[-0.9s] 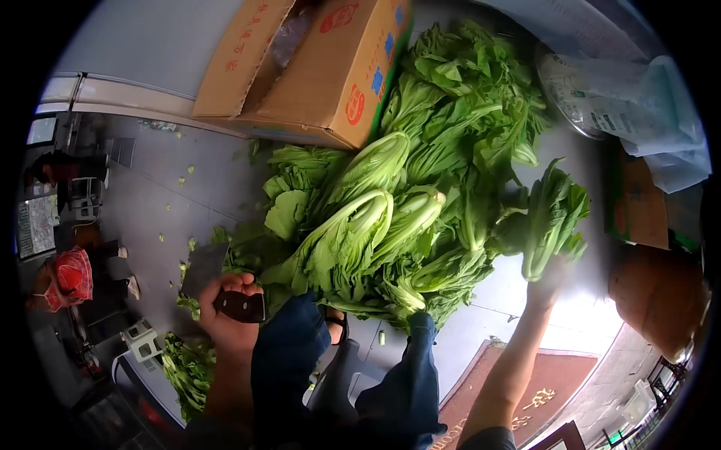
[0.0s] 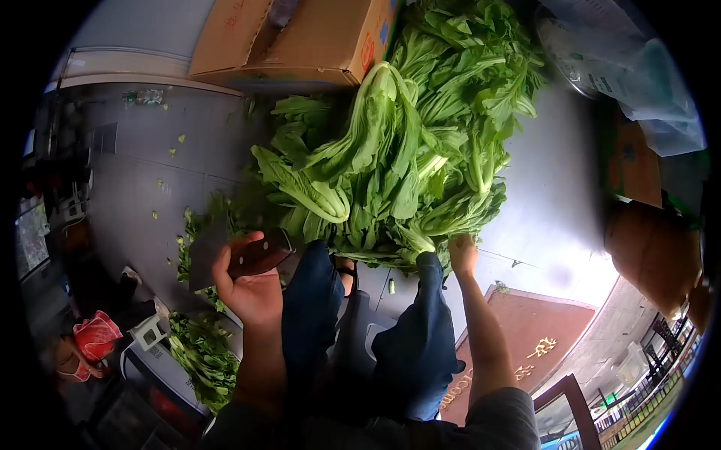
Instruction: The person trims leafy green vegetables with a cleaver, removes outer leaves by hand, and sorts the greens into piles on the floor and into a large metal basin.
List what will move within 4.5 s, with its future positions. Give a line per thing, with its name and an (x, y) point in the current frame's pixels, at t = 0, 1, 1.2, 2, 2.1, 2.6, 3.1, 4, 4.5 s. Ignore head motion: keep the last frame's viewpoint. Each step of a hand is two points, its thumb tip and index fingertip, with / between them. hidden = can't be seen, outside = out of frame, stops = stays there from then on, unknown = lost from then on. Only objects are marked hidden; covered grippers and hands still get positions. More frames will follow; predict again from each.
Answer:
cleaver with wooden handle: (231, 259) (217, 290) (225, 287) (247, 285) (244, 285) (233, 294) (234, 294) (202, 436) outside
head of mustard greens: (467, 214) (403, 168) (330, 136) (293, 158) stops
head of mustard greens: hidden hidden hidden (409, 251) (413, 260) (406, 184) (303, 123) stops
head of mustard greens: hidden hidden hidden hidden hidden hidden (402, 245) outside outside
left hand: (219, 252)/(240, 238) (208, 280)/(225, 267) (209, 279)/(225, 268) (233, 277)/(256, 267) (234, 276)/(256, 267) (224, 284)/(243, 274) (226, 284)/(246, 274) (216, 444)/(227, 445) outside
right hand: (450, 233)/(459, 234) (376, 264)/(386, 234) (335, 185)/(362, 165) (422, 261)/(436, 242) (428, 266)/(436, 256) (421, 279)/(436, 224) (401, 254)/(400, 234) outside/(361, 434) outside

